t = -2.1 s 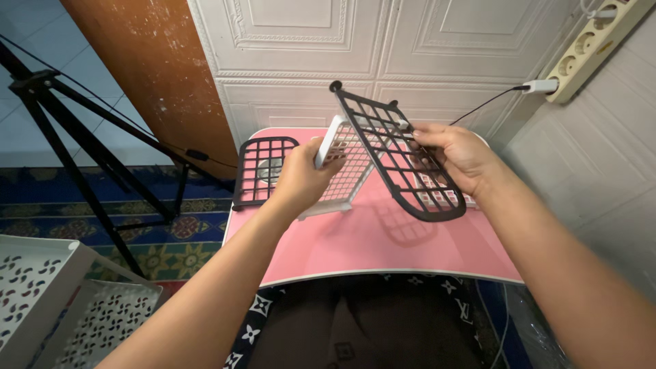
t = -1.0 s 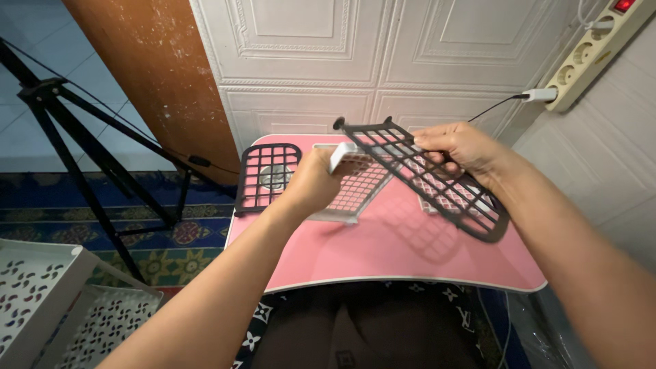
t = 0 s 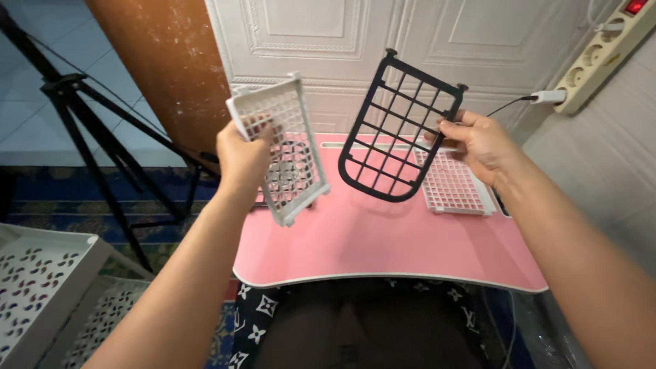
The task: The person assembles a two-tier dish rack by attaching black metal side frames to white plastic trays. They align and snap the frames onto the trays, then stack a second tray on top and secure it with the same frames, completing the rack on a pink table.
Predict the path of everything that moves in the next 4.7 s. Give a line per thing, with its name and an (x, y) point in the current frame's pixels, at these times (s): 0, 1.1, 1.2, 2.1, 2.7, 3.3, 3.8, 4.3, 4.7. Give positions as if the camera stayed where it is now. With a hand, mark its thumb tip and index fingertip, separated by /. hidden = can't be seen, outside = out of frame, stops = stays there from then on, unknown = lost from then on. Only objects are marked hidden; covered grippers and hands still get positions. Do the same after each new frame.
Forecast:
black grid side frame: (399, 129) (286, 161) (285, 171) (292, 177) stops
white plastic grid tray: (280, 150) (163, 175) (158, 169) (304, 157) (395, 187) (430, 172) (427, 168) (429, 179) (414, 171)
left hand: (272, 127)/(271, 119) (134, 155)/(130, 155) (126, 150)/(123, 150) (272, 138)/(275, 132) (374, 154)/(378, 158) (399, 166)/(410, 174) (397, 162)/(406, 173) (388, 163)/(405, 170) (381, 160)/(391, 169)
right hand: (445, 125)/(440, 123) (312, 169)/(307, 162) (309, 176)/(305, 170) (396, 149)/(386, 153) (434, 178)/(427, 188) (480, 170)/(459, 179) (485, 159)/(456, 174) (477, 147)/(445, 158) (460, 184)/(453, 178)

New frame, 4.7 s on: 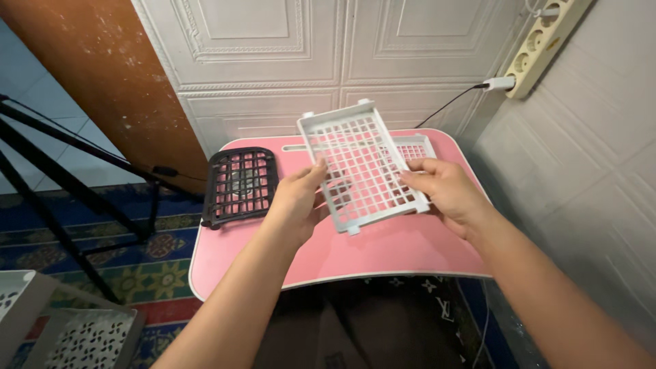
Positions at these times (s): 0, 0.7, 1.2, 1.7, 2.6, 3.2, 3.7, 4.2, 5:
black grid side frame: (242, 184) (242, 184) (242, 184) (242, 184) (242, 184) (232, 188) (246, 195) (277, 170) (299, 180)
black grid side frame: (238, 190) (238, 190) (238, 190) (238, 190) (238, 190) (238, 190) (245, 206) (251, 203) (241, 211)
white plastic grid tray: (362, 166) (407, 157) (406, 169) (423, 184) (418, 190) stops
white plastic grid tray: (412, 156) (412, 156) (408, 177) (425, 191) (418, 197) stops
left hand: (322, 159)/(337, 167) (397, 180)/(387, 166) (396, 196)/(395, 186) (407, 214)/(399, 197) (199, 200)/(194, 194) (205, 218)/(197, 207) (213, 207)/(207, 209) (221, 216)/(218, 213) (251, 141)/(258, 150)
right hand: (405, 176)/(399, 170) (441, 165)/(441, 165) (436, 181)/(441, 172) (458, 198)/(462, 189) (299, 185)/(300, 181) (267, 196)/(269, 191) (287, 207)/(283, 205) (323, 186)/(319, 180) (351, 194)/(347, 189)

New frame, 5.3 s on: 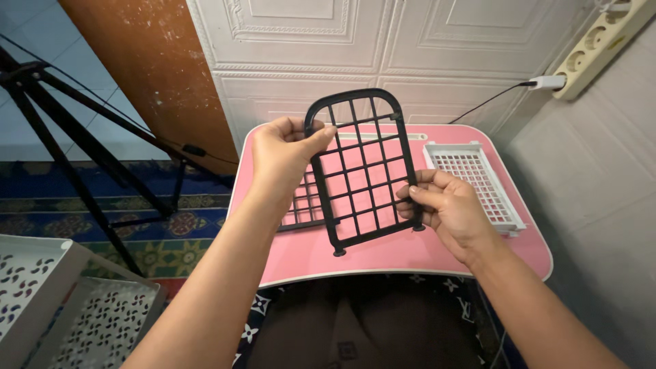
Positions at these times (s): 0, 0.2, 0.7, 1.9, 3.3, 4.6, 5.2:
black grid side frame: (364, 168) (361, 169) (366, 177) (395, 175) (387, 155) (384, 192) (384, 192)
black grid side frame: (302, 195) (302, 195) (302, 195) (302, 195) (283, 184) (303, 164) (322, 167)
left hand: (330, 132)/(323, 128) (337, 132)/(325, 130) (336, 140)/(340, 133) (295, 171)/(289, 170) (259, 181)/(264, 165) (298, 136)/(306, 148) (336, 135)/(319, 143)
right hand: (414, 187)/(407, 182) (412, 190)/(404, 183) (408, 164)/(400, 169) (435, 118)/(422, 127) (397, 133)/(409, 141) (308, 211)/(305, 186) (372, 190)/(377, 173)

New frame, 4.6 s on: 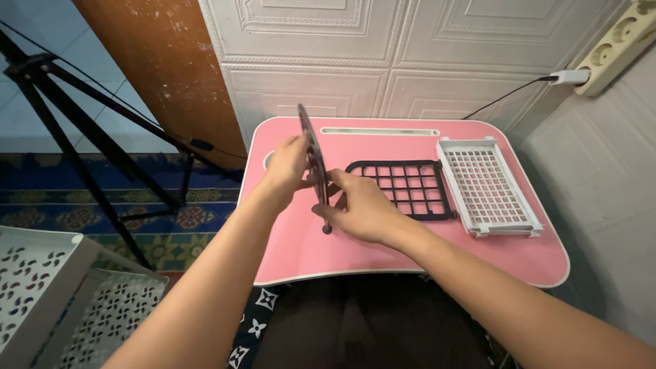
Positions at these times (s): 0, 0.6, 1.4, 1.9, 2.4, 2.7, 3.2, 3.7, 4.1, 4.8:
black grid side frame: (315, 164) (331, 167) (312, 167) (279, 170) (270, 170) (269, 172) (267, 172) (267, 172) (272, 169) (280, 165)
white plastic grid tray: (487, 186) (487, 186) (506, 172) (380, 182) (332, 206) (328, 206) (320, 209) (327, 203) (330, 204) (335, 206)
left hand: (308, 132)/(316, 145) (348, 133)/(329, 141) (296, 120)/(300, 124) (276, 134)/(285, 135) (276, 140)/(285, 136) (274, 142)/(285, 137) (274, 142)/(285, 140) (276, 144)/(286, 140) (278, 141)/(290, 142) (295, 150)/(297, 143)
right hand: (317, 212)/(314, 185) (383, 190)/(388, 172) (454, 178)/(455, 168) (375, 197)/(362, 185) (356, 222)/(341, 209) (353, 220)/(337, 210) (349, 216)/(335, 208) (356, 216)/(343, 207) (356, 221)/(332, 213) (359, 224)/(334, 212)

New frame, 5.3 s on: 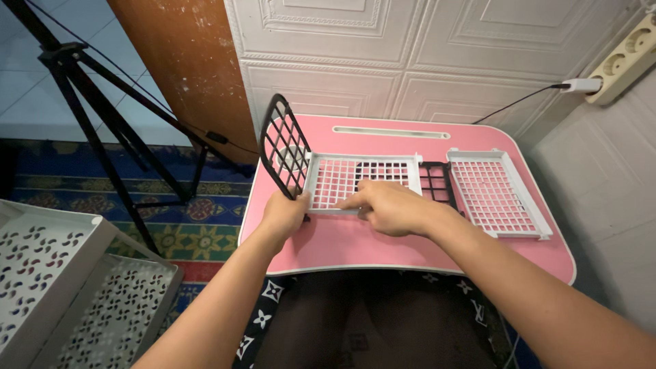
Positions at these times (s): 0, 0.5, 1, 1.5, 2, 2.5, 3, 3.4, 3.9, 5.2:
black grid side frame: (286, 150) (326, 123) (369, 152) (355, 138) (355, 130) (343, 114) (310, 107) (321, 109) (320, 123) (335, 146)
white plastic grid tray: (363, 184) (362, 190) (373, 218) (368, 220) (360, 226) (367, 217) (355, 193) (354, 182) (354, 179) (377, 196)
left hand: (307, 193)/(310, 203) (309, 162)/(307, 166) (319, 174)/(332, 156) (326, 166)/(325, 163) (315, 161)/(325, 160) (311, 153)/(320, 159) (293, 149)/(299, 164) (283, 152)/(296, 159) (280, 150)/(291, 157) (305, 159)/(308, 160)
right hand: (376, 216)/(340, 207) (371, 161)/(371, 157) (374, 141)/(365, 138) (371, 143)/(363, 143) (369, 149)/(361, 147) (366, 145)/(360, 149) (381, 183)/(367, 161) (375, 181)/(362, 174) (358, 154)/(355, 192) (354, 185)/(331, 163)

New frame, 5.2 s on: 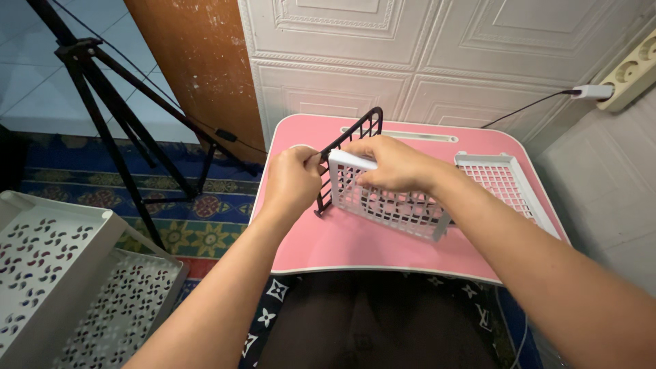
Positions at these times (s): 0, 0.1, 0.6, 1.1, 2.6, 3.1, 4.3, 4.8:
black grid side frame: (410, 203) (410, 203) (410, 203) (410, 203) (410, 203) (415, 192) (450, 136) (459, 146)
black grid side frame: (346, 146) (347, 146) (345, 141) (345, 127) (302, 129) (324, 122) (250, 125) (266, 133)
white plastic grid tray: (387, 196) (387, 196) (378, 194) (354, 172) (357, 180) (350, 186) (334, 155) (346, 163)
left hand: (316, 157)/(319, 158) (315, 157)/(318, 158) (317, 154)/(318, 152) (319, 145)/(315, 148) (304, 174)/(297, 158) (293, 178)/(308, 147) (272, 169)/(272, 157) (284, 175)/(285, 163)
right hand: (365, 185)/(342, 162) (365, 185)/(343, 162) (359, 180)/(338, 168) (357, 175)/(332, 157) (409, 233)/(416, 177) (408, 226)/(419, 187) (459, 135)/(448, 136) (494, 127)/(467, 136)

